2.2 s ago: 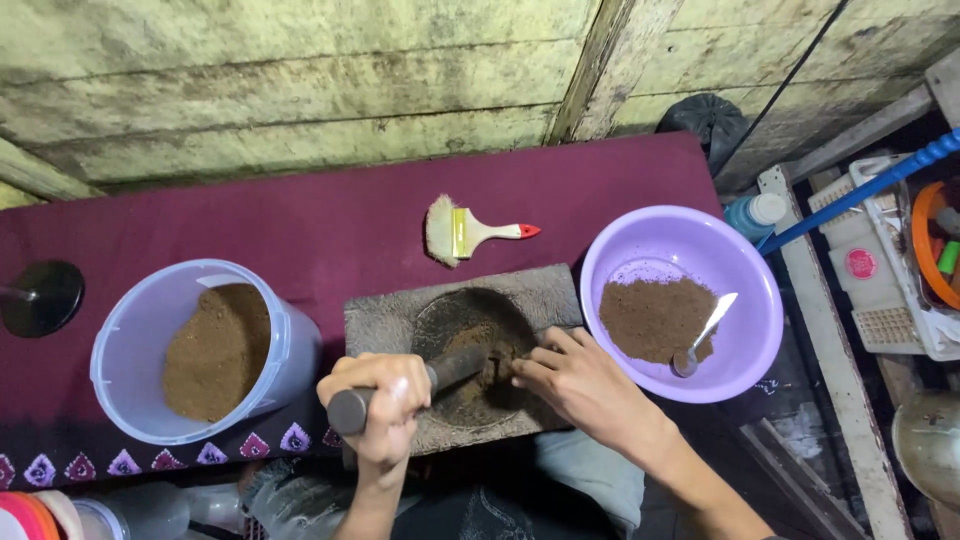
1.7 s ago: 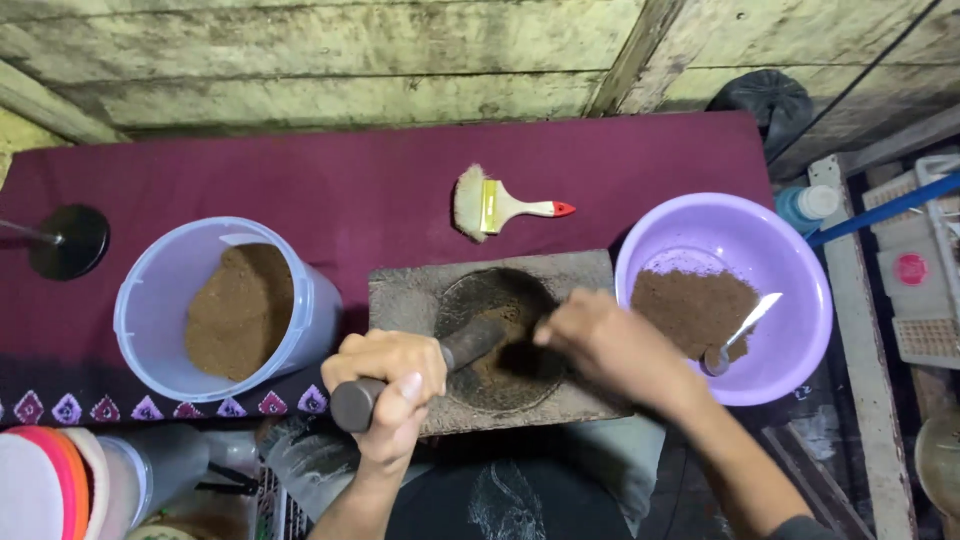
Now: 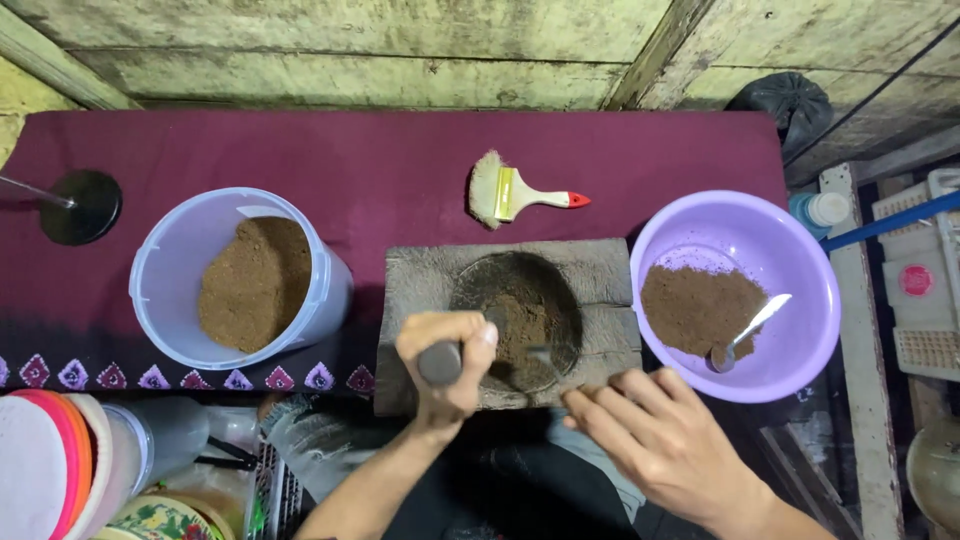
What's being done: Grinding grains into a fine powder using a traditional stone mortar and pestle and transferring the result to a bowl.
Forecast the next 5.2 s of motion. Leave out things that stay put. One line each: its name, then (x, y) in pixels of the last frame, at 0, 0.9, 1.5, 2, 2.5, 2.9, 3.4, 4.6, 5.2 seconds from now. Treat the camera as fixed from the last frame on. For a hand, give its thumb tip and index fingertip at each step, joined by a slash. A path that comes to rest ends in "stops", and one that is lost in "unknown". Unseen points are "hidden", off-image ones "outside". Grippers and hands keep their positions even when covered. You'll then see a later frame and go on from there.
dark stone pestle: (462, 342) (488, 344) (488, 353) (493, 345) (499, 364) (498, 362) (490, 370) (484, 349) (460, 351)
dark metal spoon: (546, 396) (562, 376) (570, 284) (548, 397) (580, 319) (558, 345) (559, 324) (579, 300) (552, 314)
left hand: (488, 331)/(467, 374) (485, 356)/(487, 381) (470, 367)/(458, 400) (470, 349)/(468, 387) (503, 377)/(472, 409) (483, 377)/(480, 409) (483, 391)/(468, 423) (479, 366)/(468, 403) (451, 367)/(463, 395)
right hand: (561, 417)/(564, 387) (558, 394)/(561, 375) (586, 298)/(582, 294) (554, 415)/(554, 389) (595, 316)/(595, 315) (569, 373)/(563, 351) (570, 324)/(572, 320) (594, 318)/(599, 320) (565, 331)/(565, 318)

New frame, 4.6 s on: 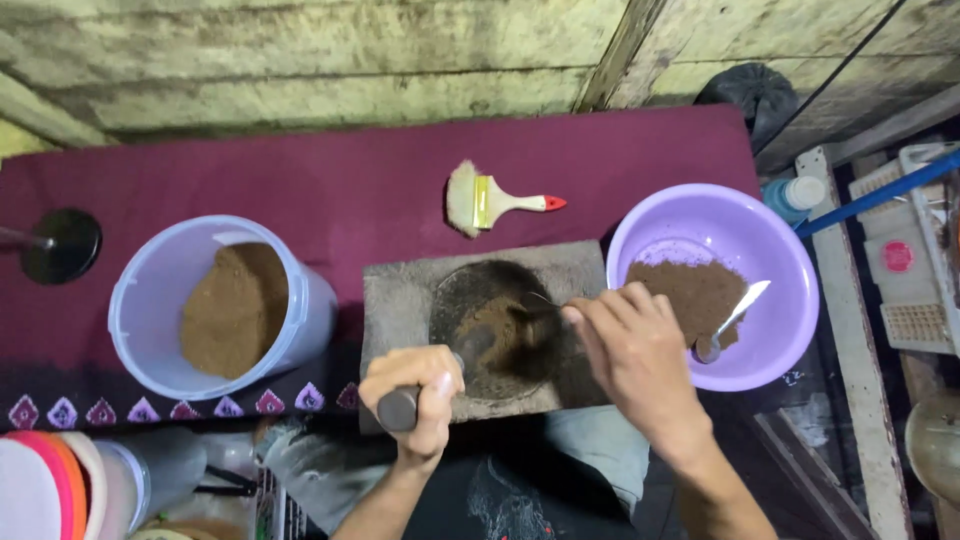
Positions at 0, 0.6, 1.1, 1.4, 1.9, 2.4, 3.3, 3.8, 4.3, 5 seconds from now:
dark stone pestle: (453, 361) (429, 365) (437, 357) (447, 376) (439, 354) (445, 384) (449, 383) (443, 368) (444, 365) (432, 365)
dark metal spoon: (550, 306) (528, 322) (528, 368) (558, 320) (513, 404) (555, 308) (558, 324) (535, 402) (550, 295) (522, 349)
left hand: (448, 379)/(441, 416) (418, 382)/(436, 409) (428, 361)/(444, 385) (445, 387)/(441, 421) (431, 356)/(439, 387) (434, 396)/(441, 426) (445, 394)/(449, 430) (449, 371)/(462, 398) (447, 382)/(432, 422) (417, 389)/(428, 424)
right hand: (566, 322)/(572, 325) (541, 338)/(541, 325) (541, 389)/(537, 373) (578, 331)/(582, 324) (532, 421)/(530, 395) (576, 326)/(577, 318) (577, 335)/(572, 326) (559, 411)/(553, 391) (573, 308)/(569, 305) (541, 368)/(534, 360)

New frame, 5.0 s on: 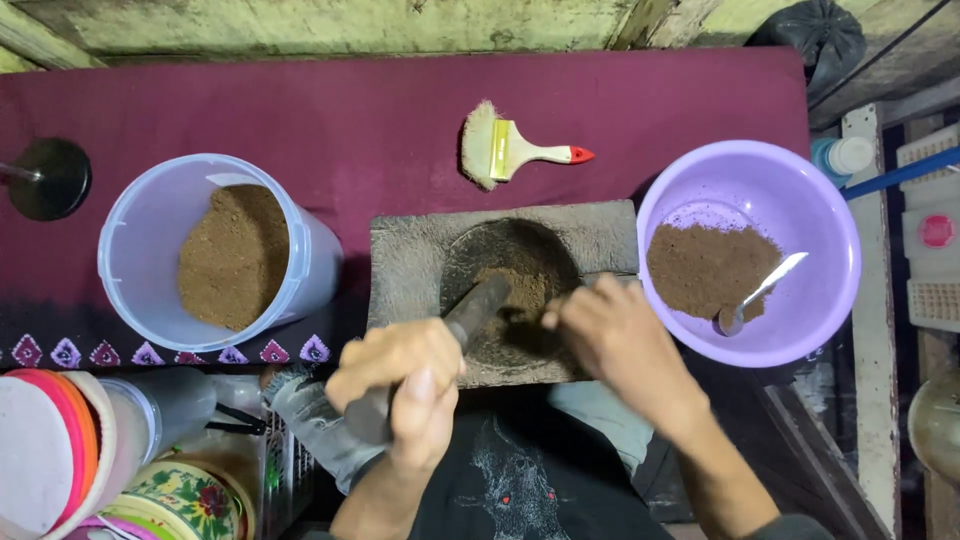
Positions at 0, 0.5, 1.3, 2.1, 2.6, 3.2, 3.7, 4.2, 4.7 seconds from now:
dark stone pestle: (447, 337) (448, 356) (447, 349) (463, 343) (452, 346) (468, 341) (473, 328) (462, 343) (460, 322)
dark metal spoon: (538, 315) (529, 312) (572, 255) (566, 302) (531, 291) (583, 305) (561, 349) (586, 294) (534, 370)
left hand: (431, 365)/(441, 399) (430, 381)/(441, 412) (456, 347)/(459, 378) (464, 368)/(456, 402) (441, 374)/(444, 403) (457, 351)/(460, 386) (470, 333)/(491, 351) (463, 364)/(451, 398) (472, 311)/(475, 348)
right hand: (558, 335)/(551, 327) (551, 334)/(554, 327) (598, 282)/(587, 276) (590, 324)/(587, 309) (536, 316)/(539, 294) (598, 317)/(596, 299) (580, 387)/(568, 353) (605, 315)/(600, 290) (552, 390)/(537, 366)

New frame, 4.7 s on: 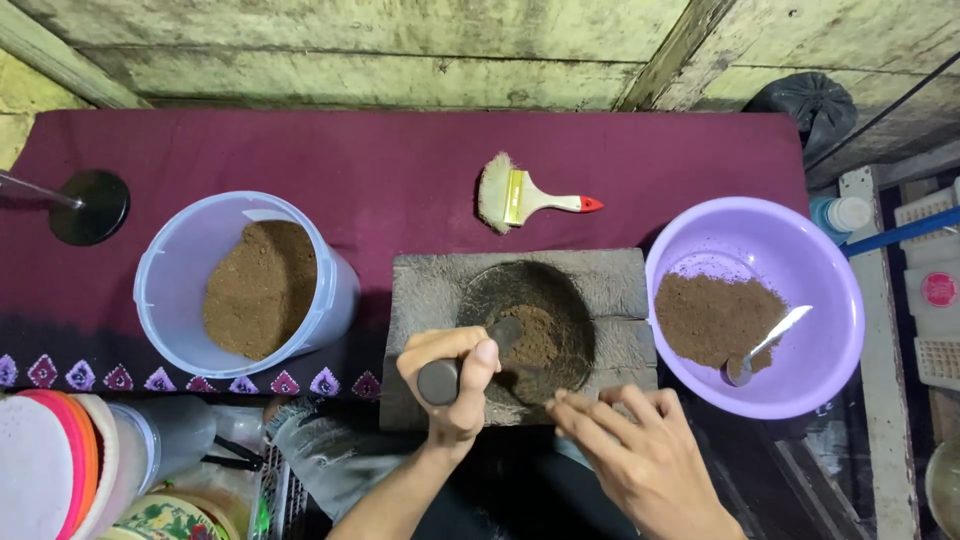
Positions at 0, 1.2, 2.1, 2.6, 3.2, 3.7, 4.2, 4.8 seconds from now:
dark stone pestle: (478, 349) (491, 360) (486, 359) (501, 379) (497, 380) (477, 383) (487, 378) (495, 370)
dark metal spoon: (546, 401) (552, 364) (543, 400) (573, 317) (565, 349) (549, 347) (564, 343) (579, 363)
left hand: (491, 339)/(491, 375) (481, 380)/(461, 416) (461, 369)/(455, 407) (492, 398)/(482, 424) (470, 407)/(462, 438) (435, 415)/(434, 436) (452, 411)/(450, 443) (477, 398)/(476, 431)
right hand: (563, 422)/(549, 397) (593, 388)/(565, 372) (563, 415)/(557, 394) (593, 329)/(587, 320) (588, 362)/(579, 357) (576, 366)/(560, 340) (577, 355)/(575, 340) (593, 392)/(587, 366)

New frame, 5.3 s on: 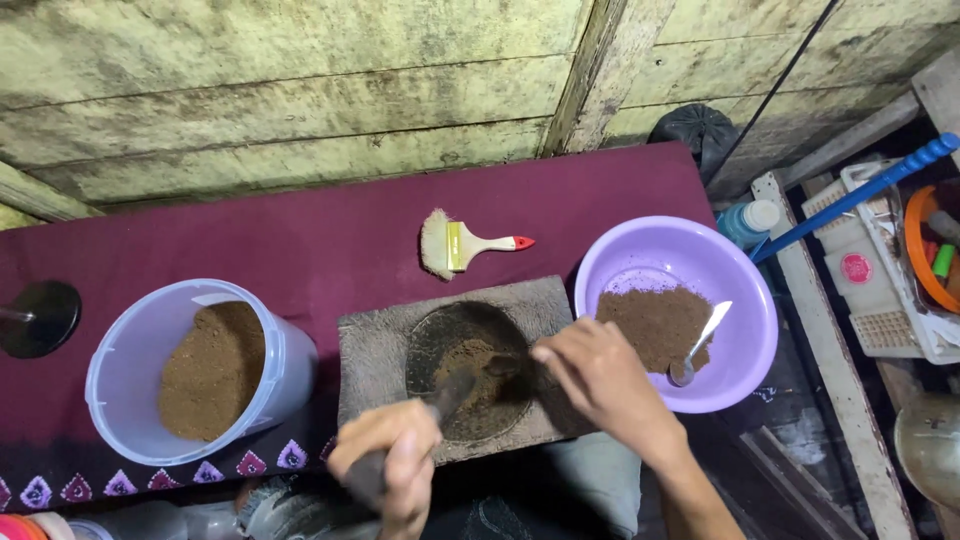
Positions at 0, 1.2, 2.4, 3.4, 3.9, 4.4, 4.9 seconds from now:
dark stone pestle: (429, 418) (429, 401) (391, 413) (391, 408) (370, 393) (400, 367) (414, 370)
dark metal spoon: (523, 361) (494, 360) (499, 368) (507, 365) (487, 356) (513, 404) (525, 323)
left hand: (407, 439)/(413, 471) (410, 410)/(411, 448) (344, 418)/(358, 455) (343, 407)/(356, 451) (315, 428)/(335, 459) (396, 371)/(415, 396) (410, 387)/(410, 427)
right hand: (534, 359)/(535, 358) (512, 356)/(512, 354) (498, 383)/(498, 364) (520, 355)/(516, 353) (505, 382)/(499, 363) (536, 415)/(527, 395) (547, 352)/(539, 333)

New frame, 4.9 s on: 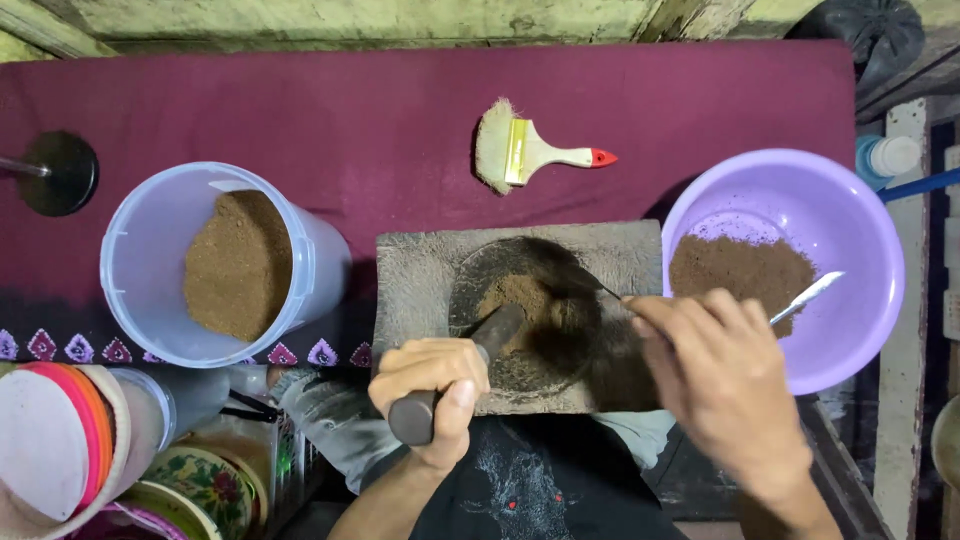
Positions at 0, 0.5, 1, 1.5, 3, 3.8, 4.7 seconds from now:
dark stone pestle: (475, 351) (461, 342) (457, 353) (468, 369) (474, 352) (470, 365) (474, 408)
dark metal spoon: (607, 291) (514, 403) (528, 411) (600, 317) (559, 390) (576, 338) (565, 346)
left hand: (472, 382)/(463, 415) (440, 361)/(442, 392) (460, 341)/(461, 379) (483, 396)/(452, 413) (470, 365)/(494, 373) (454, 395)/(437, 408) (466, 467)/(466, 471)
right hand: (630, 331)/(625, 308) (550, 439)/(541, 414) (564, 432)/(552, 415) (631, 364)/(619, 331) (597, 425)/(577, 395) (594, 385)/(589, 361) (588, 394)/(572, 368)

